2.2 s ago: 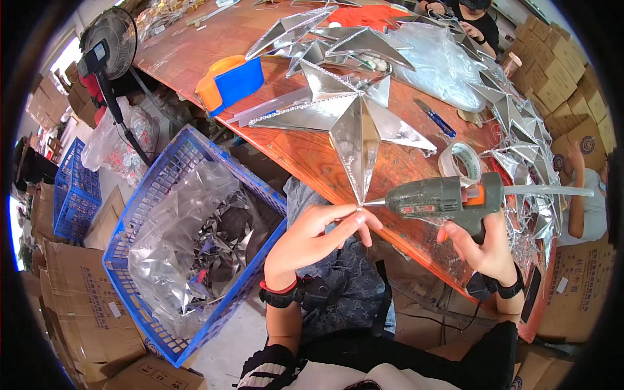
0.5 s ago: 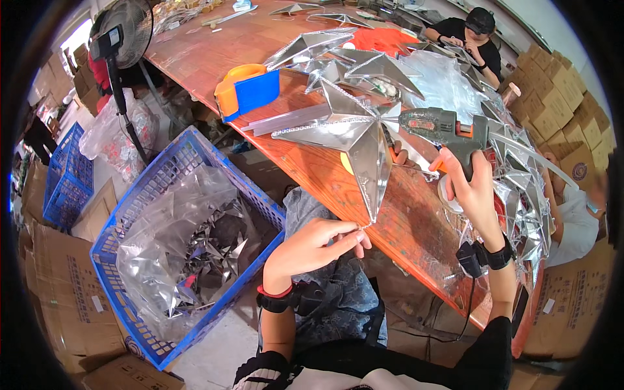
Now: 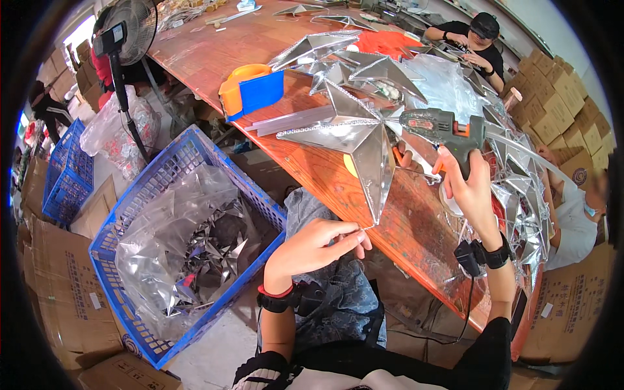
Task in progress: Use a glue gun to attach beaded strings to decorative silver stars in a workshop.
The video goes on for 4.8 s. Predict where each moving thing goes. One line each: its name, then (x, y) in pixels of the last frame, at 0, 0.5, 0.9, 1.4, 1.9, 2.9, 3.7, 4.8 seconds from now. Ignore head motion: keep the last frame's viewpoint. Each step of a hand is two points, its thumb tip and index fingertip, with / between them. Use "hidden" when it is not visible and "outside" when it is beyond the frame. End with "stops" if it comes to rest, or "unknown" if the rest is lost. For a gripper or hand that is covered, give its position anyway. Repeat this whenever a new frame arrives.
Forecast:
green hot glue gun: (447, 130) (446, 135) (449, 157) (471, 173) (470, 182) stops
silver beaded string: (365, 229) (365, 229) (365, 229) (351, 234) (337, 256) (352, 251) (341, 245) (345, 245)
left hand: (363, 238)/(364, 247) (362, 237)/(364, 247) (361, 239)/(362, 247) (345, 244)/(345, 254) (330, 278)/(333, 286) (355, 267)/(358, 277) (343, 252)/(353, 266) (347, 254)/(357, 268)
right hand: (441, 150)/(443, 163) (442, 157)/(444, 165) (451, 178)/(448, 185) (475, 182)/(479, 192) (484, 195)/(487, 193) (427, 300)/(422, 296) (445, 267)/(445, 258) (442, 261)/(443, 263)

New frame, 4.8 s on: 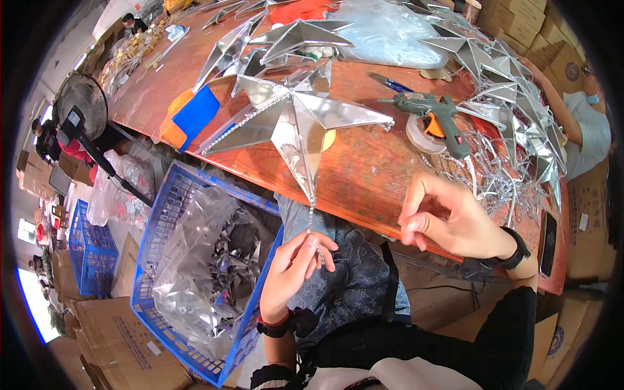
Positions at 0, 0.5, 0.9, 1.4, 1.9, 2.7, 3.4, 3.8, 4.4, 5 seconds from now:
silver star ornament: (293, 110) (293, 110) (293, 110) (292, 114) (292, 113) (279, 112) (287, 109) (288, 109) (284, 111) (293, 110)
silver beaded string: (310, 228) (336, 248) (341, 246) (361, 255) (320, 133) (323, 142) (321, 144) (320, 145) (305, 147) (308, 144)
left hand: (313, 237)/(333, 247) (342, 264)/(367, 271) (360, 278)/(380, 275) (300, 175)/(345, 171) (309, 176)/(342, 175) (285, 156)/(285, 143) (301, 134)/(294, 107) (299, 134)/(295, 107) (271, 145)/(267, 121) (332, 164)/(290, 152)
right hand: (403, 223)/(408, 224) (388, 278)/(367, 272) (392, 302)/(365, 299) (410, 338)/(392, 342) (311, 63)/(309, 56) (302, 92)/(301, 88) (303, 87)/(301, 82) (305, 88)/(301, 86) (357, 70)/(360, 77) (404, 236)/(401, 230)

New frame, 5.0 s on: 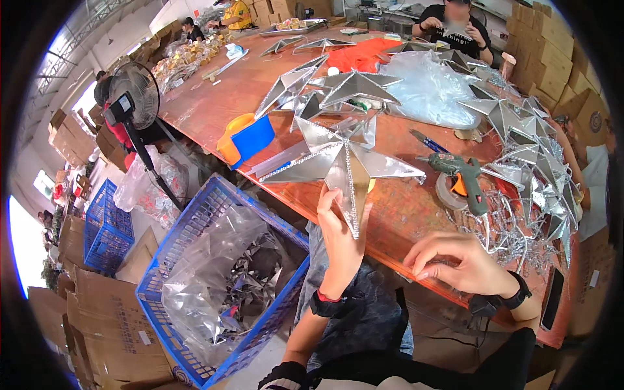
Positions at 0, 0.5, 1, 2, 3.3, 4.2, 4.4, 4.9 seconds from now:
green hot glue gun: (460, 170) (460, 170) (461, 171) (459, 208) (444, 203) (432, 171) (426, 158) (417, 134)
silver beaded string: (351, 187) (311, 176) (306, 166) stops
silver beaded string: (420, 179) (420, 179) (420, 179) (368, 263) (371, 256) (374, 252) (374, 253) (377, 257)
left hand: (368, 208)/(334, 192) (308, 197)/(290, 176) (294, 207)/(314, 211) (367, 284)/(371, 279) (365, 267)/(374, 262) (355, 258)/(362, 259) (356, 260)/(361, 259) (363, 269)/(363, 264)
right hand: (420, 273)/(418, 268) (446, 242)/(442, 226) (467, 186)/(482, 190) (461, 240)/(463, 208) (446, 223)/(444, 210) (437, 188)/(439, 196) (428, 175)/(431, 183) (415, 146)/(422, 169)

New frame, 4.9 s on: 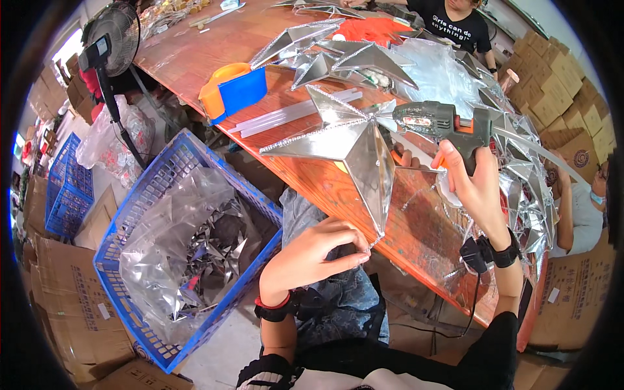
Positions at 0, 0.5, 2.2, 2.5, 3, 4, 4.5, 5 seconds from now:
green hot glue gun: (449, 126) (447, 129) (461, 170) (466, 172) stops
silver beaded string: (372, 245) (368, 243) (354, 266) (354, 268) (362, 267) (426, 184) (380, 170) (376, 174)
left hand: (362, 259)/(361, 253) (360, 254)/(363, 251) (351, 296)/(355, 299) (355, 300)/(360, 301) (367, 310)/(377, 297) (358, 205)/(374, 200) (352, 207)/(353, 210) (368, 161)/(366, 139)
right hand: (448, 138)/(443, 163) (446, 142)/(446, 163) (478, 182)/(477, 184) (478, 208)/(471, 201) (397, 327)/(387, 319) (473, 119)/(463, 95) (387, 113)/(382, 108) (378, 119)/(374, 114)

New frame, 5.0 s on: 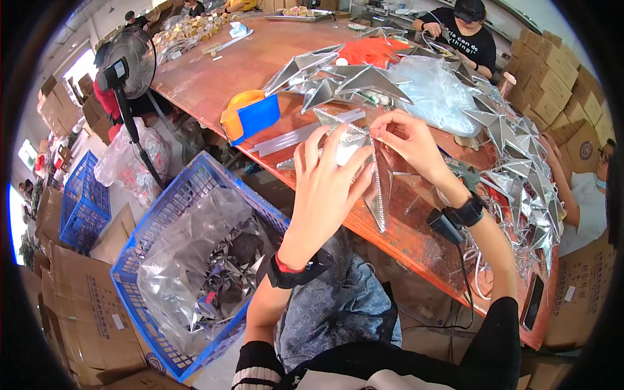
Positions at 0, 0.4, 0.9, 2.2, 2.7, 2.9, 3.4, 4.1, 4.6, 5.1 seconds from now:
green hot glue gun: (463, 174) (463, 174) (463, 174) (463, 174) (463, 174) (463, 174) (459, 177) (477, 177) (458, 209) (453, 222)
silver beaded string: hidden hidden hidden (316, 147) (330, 115) (339, 107) (330, 110) (345, 115) stops
silver beaded string: (378, 182) (379, 183) (379, 183) (371, 180) (325, 151) (327, 140) (317, 143) (321, 141) stops
silver beaded string: (412, 204) (412, 204) (412, 204) (412, 204) (412, 204) (412, 204) (412, 204) (412, 204) (365, 229) (370, 233)
left hand: (369, 170)/(365, 151) (370, 168)/(368, 145) (369, 166)/(369, 145) (379, 208)/(348, 185) (316, 177)/(300, 153) (314, 162)/(297, 140) (314, 163)/(296, 143) (310, 164)/(303, 152) (358, 237)/(357, 240) (363, 244)/(357, 228)
right hand: (376, 134)/(373, 130) (377, 134)/(373, 130) (380, 130)/(375, 129) outside outside (485, 282)/(477, 268) (467, 190)/(466, 190) (477, 203)/(472, 188) (456, 237)/(459, 211) (450, 248)/(455, 222)

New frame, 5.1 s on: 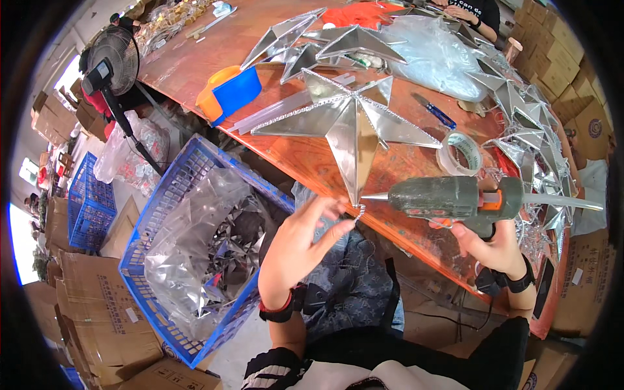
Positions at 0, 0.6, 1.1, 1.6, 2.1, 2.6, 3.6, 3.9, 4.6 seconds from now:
green hot glue gun: (455, 201) (455, 202) (445, 204) (440, 199) (450, 193) (446, 146) (435, 94) (435, 93) (432, 99)
silver beaded string: (359, 214) (347, 237) (347, 221) (351, 218) (358, 221) (366, 228) (371, 226) (373, 225) hidden
left hand: (350, 226)/(344, 207) (364, 206)/(373, 203) (358, 229)/(352, 225) (350, 233)/(354, 239) (355, 240)/(358, 241) (357, 245)/(361, 247) (356, 241)/(359, 241) (357, 243)/(357, 241) unknown
right hand: (452, 232)/(458, 201) (454, 235)/(461, 204) (444, 236)/(449, 209) (445, 226)/(447, 201) (449, 223)/(453, 197) (450, 175)/(451, 171) (435, 121)/(437, 126) (434, 118)/(435, 122) (434, 124)/(439, 134)

